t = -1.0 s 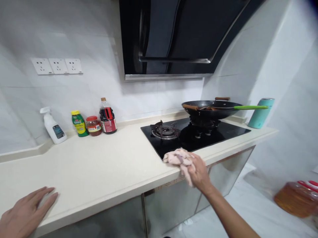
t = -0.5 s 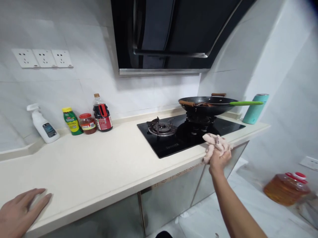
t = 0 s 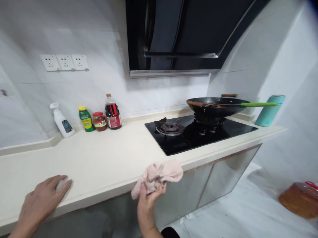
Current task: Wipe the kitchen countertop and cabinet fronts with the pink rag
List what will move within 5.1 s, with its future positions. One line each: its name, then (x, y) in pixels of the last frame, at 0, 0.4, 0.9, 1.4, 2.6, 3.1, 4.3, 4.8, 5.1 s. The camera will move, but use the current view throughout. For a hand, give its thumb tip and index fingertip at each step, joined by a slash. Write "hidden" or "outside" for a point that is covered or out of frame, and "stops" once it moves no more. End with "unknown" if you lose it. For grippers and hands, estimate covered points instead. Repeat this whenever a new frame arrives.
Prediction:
pink rag: (158, 177) (133, 202) (144, 169) (93, 184) (171, 143) (144, 139) (49, 168) (48, 177) (123, 147)
right hand: (147, 186)/(164, 181) (138, 201)/(140, 186) (163, 156)/(163, 149) (91, 209)/(94, 188) (170, 143)/(175, 141) (143, 138)/(146, 135) (43, 174)/(47, 164) (55, 178)/(52, 176) (121, 148)/(123, 145)

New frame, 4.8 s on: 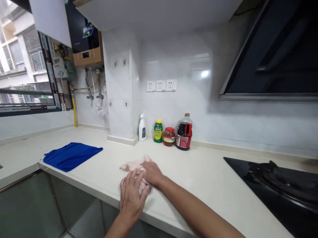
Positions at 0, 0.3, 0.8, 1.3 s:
pink rag: (137, 169) (203, 176) (172, 188) (193, 204)
left hand: (145, 187)/(145, 176) (148, 186)/(148, 184) (149, 183)/(147, 178) (146, 181)/(145, 179)
right hand: (141, 173)/(137, 169) (201, 175)/(200, 172) (168, 194)/(170, 183) (201, 212)/(196, 198)

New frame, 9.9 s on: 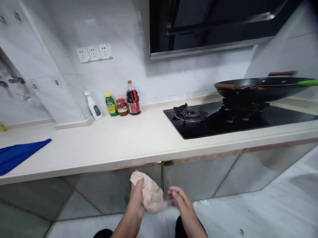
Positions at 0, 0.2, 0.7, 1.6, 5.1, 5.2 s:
pink rag: (149, 192) (171, 196) (151, 174) (253, 154) (237, 156) (201, 162)
left hand: (143, 178)/(144, 176) (170, 210)/(167, 185) (140, 149)/(141, 144) stops
right hand: (174, 190)/(170, 191) (176, 205)/(158, 199) (149, 182)/(148, 176) (240, 145)/(240, 144) (224, 154)/(224, 155) (191, 160)/(192, 158)

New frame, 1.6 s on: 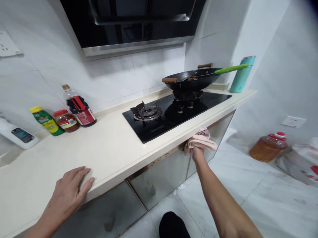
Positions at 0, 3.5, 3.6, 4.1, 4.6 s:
pink rag: (201, 141) (192, 145) (166, 163) (180, 145) hidden
right hand: (191, 136)/(191, 134) (182, 146)/(183, 147) (156, 165)/(158, 161) (181, 146)/(195, 132) unknown

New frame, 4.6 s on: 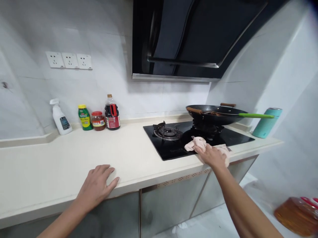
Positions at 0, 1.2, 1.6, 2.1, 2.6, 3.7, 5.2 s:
pink rag: hidden hidden (148, 148) (155, 160) (147, 143) (106, 147) (107, 158)
left hand: (116, 178)/(114, 171) (92, 176)/(94, 173) (91, 180)/(91, 172) (89, 181)/(90, 173) (89, 183)/(89, 173) (85, 181)/(87, 175) (80, 178)/(84, 176)

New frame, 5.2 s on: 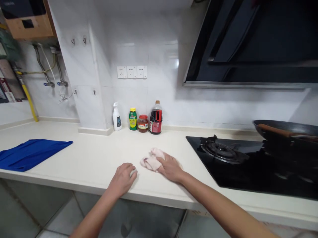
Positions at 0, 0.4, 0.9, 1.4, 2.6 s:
pink rag: (154, 160) (199, 186) (161, 189) (128, 188) (133, 207)
left hand: (135, 172)/(136, 171) (135, 172)/(136, 173) (133, 166)/(136, 168) (127, 165)/(129, 165) (134, 210)/(135, 198)
right hand: (158, 168)/(156, 159) (210, 200)/(203, 186) (163, 205)/(160, 188) (129, 203)/(123, 184) (147, 210)/(138, 199)

